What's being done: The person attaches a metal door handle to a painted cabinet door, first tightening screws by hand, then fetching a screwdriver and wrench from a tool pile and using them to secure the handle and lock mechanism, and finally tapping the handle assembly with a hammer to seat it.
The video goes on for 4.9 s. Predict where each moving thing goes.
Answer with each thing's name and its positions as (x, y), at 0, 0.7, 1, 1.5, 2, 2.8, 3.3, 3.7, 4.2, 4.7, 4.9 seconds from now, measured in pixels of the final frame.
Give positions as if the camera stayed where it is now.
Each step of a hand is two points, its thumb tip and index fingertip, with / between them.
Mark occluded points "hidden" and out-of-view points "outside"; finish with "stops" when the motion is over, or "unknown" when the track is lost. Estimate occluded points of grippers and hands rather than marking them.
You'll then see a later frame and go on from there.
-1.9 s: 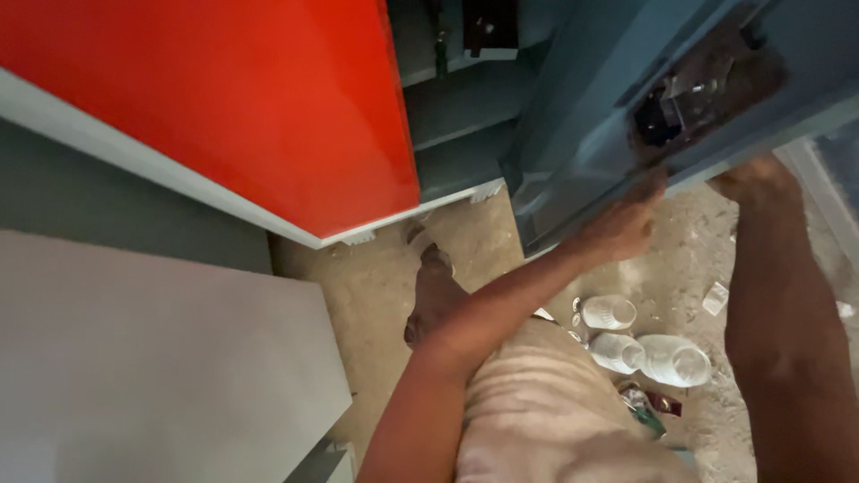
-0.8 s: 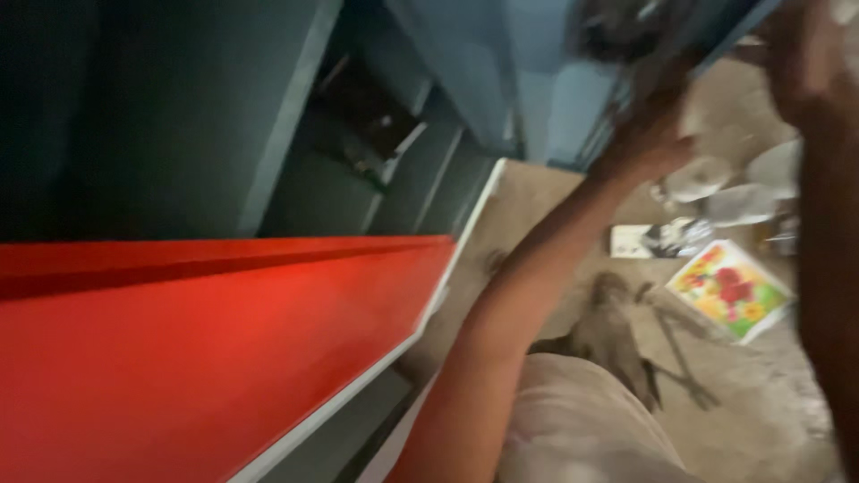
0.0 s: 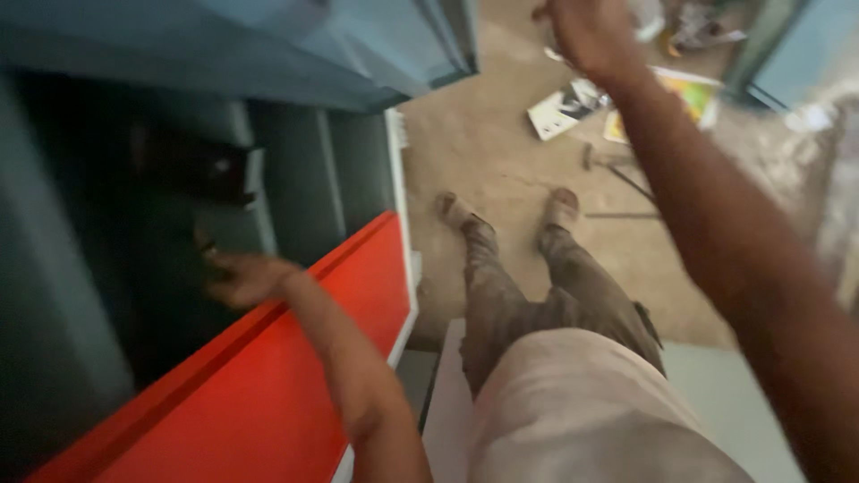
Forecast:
green and yellow screwdriver: (209, 255) (466, 285) (459, 325) (510, 243) (513, 128) outside outside outside outside outside outside
rusty hammer with wooden handle: (611, 160) (611, 160) (611, 160) (574, 190) (606, 93) outside outside outside outside outside outside
left hand: (218, 254)/(217, 259) (428, 295)/(433, 300) (433, 348)/(437, 357) (446, 301)/(445, 291) (498, 130)/(516, 99) outside outside outside outside outside outside
right hand: outside (542, 230)/(555, 202) (571, 212)/(588, 185) (524, 235)/(527, 231) (541, 127)/(546, 117) outside outside outside outside outside outside

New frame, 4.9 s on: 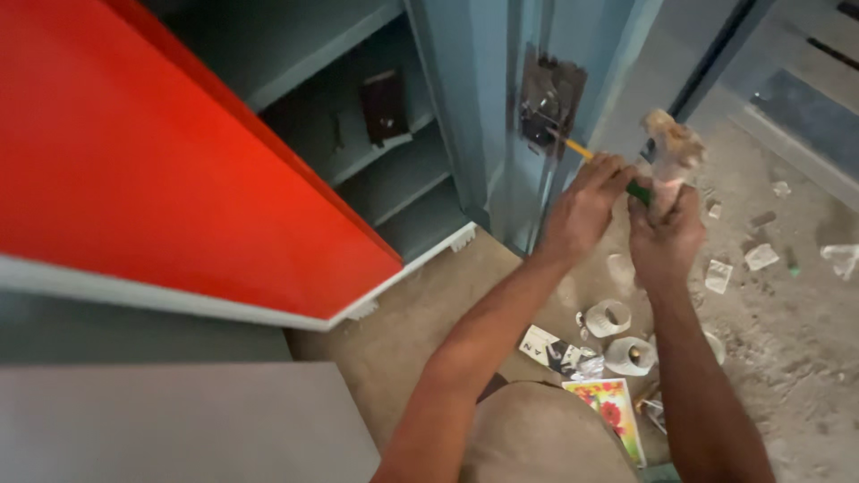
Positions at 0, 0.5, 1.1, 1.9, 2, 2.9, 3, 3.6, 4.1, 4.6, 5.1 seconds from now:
green and yellow screwdriver: (600, 164) (591, 151) (593, 152) (601, 146) (600, 146) (581, 131) (575, 131) (546, 130) (549, 144) stops
rusty hammer with wooden handle: (666, 184) (653, 164) (654, 164) (660, 152) (659, 150) (699, 220) (694, 216) (651, 203) (682, 240) (684, 246) (675, 247)
left hand: (605, 201)/(632, 173) (602, 181)/(617, 160) (601, 183)/(621, 159) (606, 177)/(631, 149) (611, 176)/(632, 152) (582, 153)/(607, 127) (573, 156)/(599, 125) (545, 149)/(567, 126) (554, 166)/(572, 144) stops
right hand: (635, 199)/(658, 189) (623, 187)/(640, 172) (626, 188)/(647, 174) (637, 179)/(663, 161) (637, 177)/(662, 158) (674, 228)/(688, 218) (669, 228)/(680, 225) (628, 215)/(634, 218) (663, 245)/(664, 243) (666, 249)/(669, 251) (658, 252)/(658, 252)

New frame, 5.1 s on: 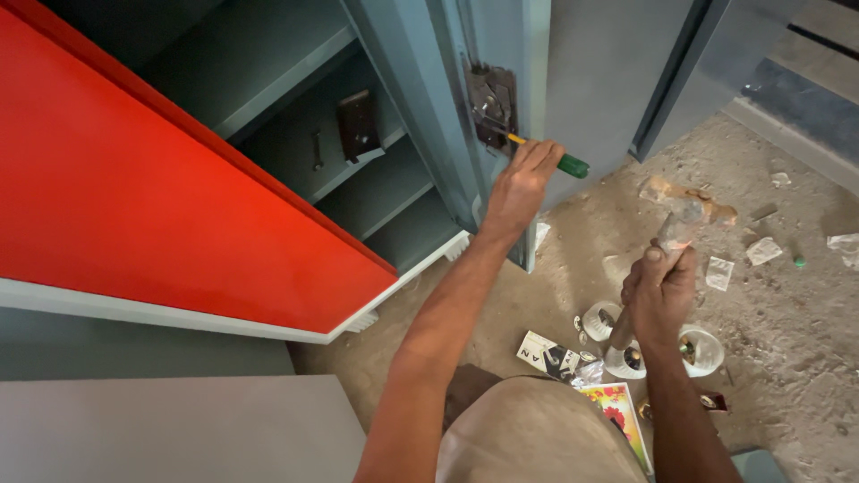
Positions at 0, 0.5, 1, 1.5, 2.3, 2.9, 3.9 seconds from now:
green and yellow screwdriver: (536, 148) (535, 150) (533, 146) (529, 148) (519, 147) (532, 175) (522, 163)
rusty hammer with wooden handle: (670, 246) (660, 242) (645, 234) (645, 238) (599, 222) (611, 269) (616, 265)
left hand: (546, 172)/(560, 148) (544, 173)/(559, 150) (543, 164)/(556, 141) (537, 164)/(553, 142) (524, 168)/(538, 148) (542, 199)/(556, 174) (528, 187)/(545, 161)
right hand: (653, 251)/(654, 252) (644, 247)/(644, 248) (631, 239)/(628, 243) (630, 244)/(628, 249) (595, 243)/(596, 239) (601, 277)/(598, 278) (605, 271)/(604, 272)

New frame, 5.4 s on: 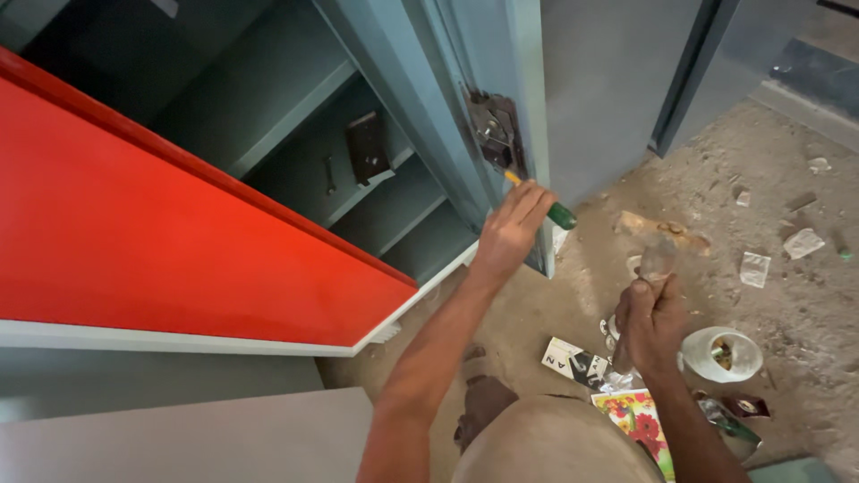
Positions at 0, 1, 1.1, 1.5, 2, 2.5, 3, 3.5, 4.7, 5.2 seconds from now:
blue and white metal cabinet door: (463, 114) (463, 114) (463, 114) (463, 114) (463, 114) (463, 114) (463, 114) (463, 114) (422, 155) (402, 158)
green and yellow screwdriver: (529, 192) (522, 174) (523, 174) (523, 172) (524, 169) (526, 164) (528, 160) (520, 185) (442, 264) (414, 259)
rusty hammer with wooden handle: (650, 275) (640, 272) (640, 271) (636, 268) (638, 266) (640, 265) (623, 240) (700, 285) (468, 284) (441, 277)
left hand: (538, 216)/(549, 197) (527, 197)/(543, 176) (529, 195)/(542, 176) (525, 193)/(542, 174) (529, 191)/(545, 171) (529, 186)/(548, 167) (533, 178)/(550, 157) (519, 202)/(523, 179) (484, 272)/(456, 240) (453, 263)/(383, 228)
right hand: (640, 282)/(639, 282) (628, 278)/(630, 282) (625, 278)/(626, 282) (624, 277)/(625, 279) (625, 275)/(627, 276) (627, 273)/(628, 275) (607, 252)/(620, 244) (678, 300)/(667, 295) (489, 189)/(477, 210) (455, 203)/(463, 216)

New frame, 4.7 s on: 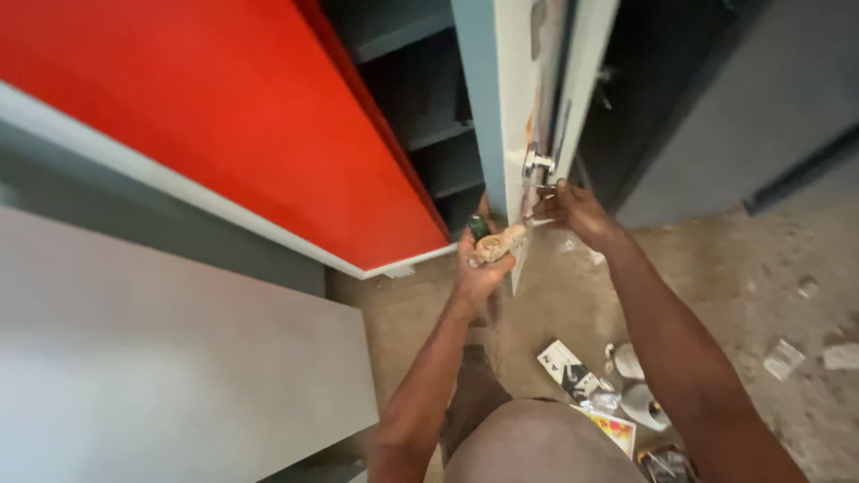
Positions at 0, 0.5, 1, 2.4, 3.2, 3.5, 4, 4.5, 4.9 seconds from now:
blue and white metal cabinet door: (517, 114) (506, 111) (507, 109) (614, 101) stops
green and yellow screwdriver: (478, 228) (456, 213) (453, 211) (600, 293) (584, 294) (609, 251) (623, 239) stops
rusty hammer with wooden handle: (494, 258) (475, 241) (470, 238) (516, 309) (634, 377) (638, 320) (651, 305) (640, 303) (642, 300)
left hand: (515, 253)/(501, 211) (492, 232)/(439, 170) (482, 233)/(439, 166) (607, 324)/(596, 292) (576, 319)/(621, 321) (597, 274)/(632, 268) (609, 265)/(644, 255) stops
right hand: (555, 174)/(532, 189) (514, 174)/(516, 190) (510, 186)/(525, 191) (597, 303)/(634, 284) (592, 340)/(614, 346) (613, 290)/(621, 301) (622, 280)/(639, 285) (616, 289)/(624, 300) (627, 290)/(645, 301)

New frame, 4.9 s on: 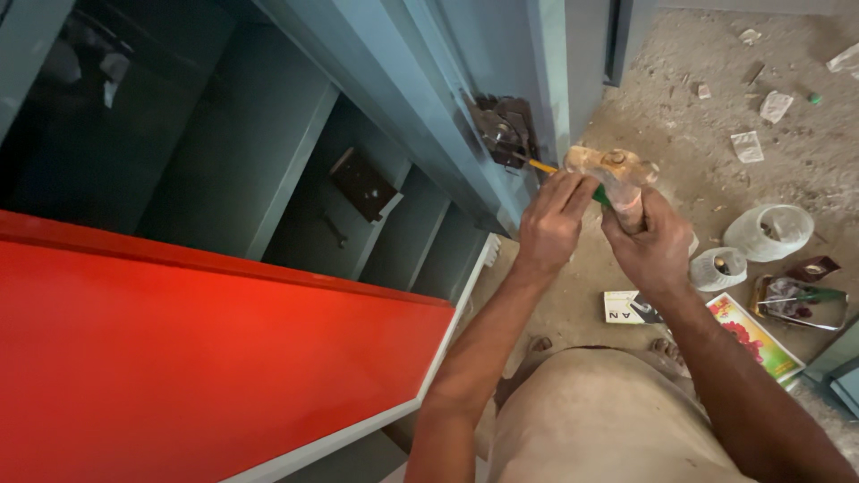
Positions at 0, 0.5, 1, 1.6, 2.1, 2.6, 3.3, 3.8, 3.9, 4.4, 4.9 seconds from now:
green and yellow screwdriver: (566, 177) (567, 180) (569, 179) (560, 176) (553, 174) (546, 166) (541, 143) (533, 126) stops
rusty hammer with wooden handle: (624, 204) (634, 207) (632, 207) (627, 205) (618, 200) (604, 192) (596, 156) (584, 132) (584, 130) stops
left hand: (577, 205)/(593, 177) (578, 206)/(597, 178) (583, 208)/(599, 181) (575, 204)/(592, 177) (566, 205)/(586, 174) (559, 193)/(577, 167) (552, 168)/(571, 139) (551, 145)/(559, 119) (550, 149)/(559, 117) (551, 149)/(566, 106) (552, 147)/(563, 106)
right hand: (607, 208)/(627, 202) (613, 210)/(631, 212) (614, 213)/(634, 208) (608, 208)/(625, 200) (601, 205)/(620, 194) (590, 200)/(605, 180) (590, 172)/(605, 161) (582, 152)/(597, 137) (581, 149)/(592, 131) (587, 144)/(593, 116) (585, 144)/(591, 117)

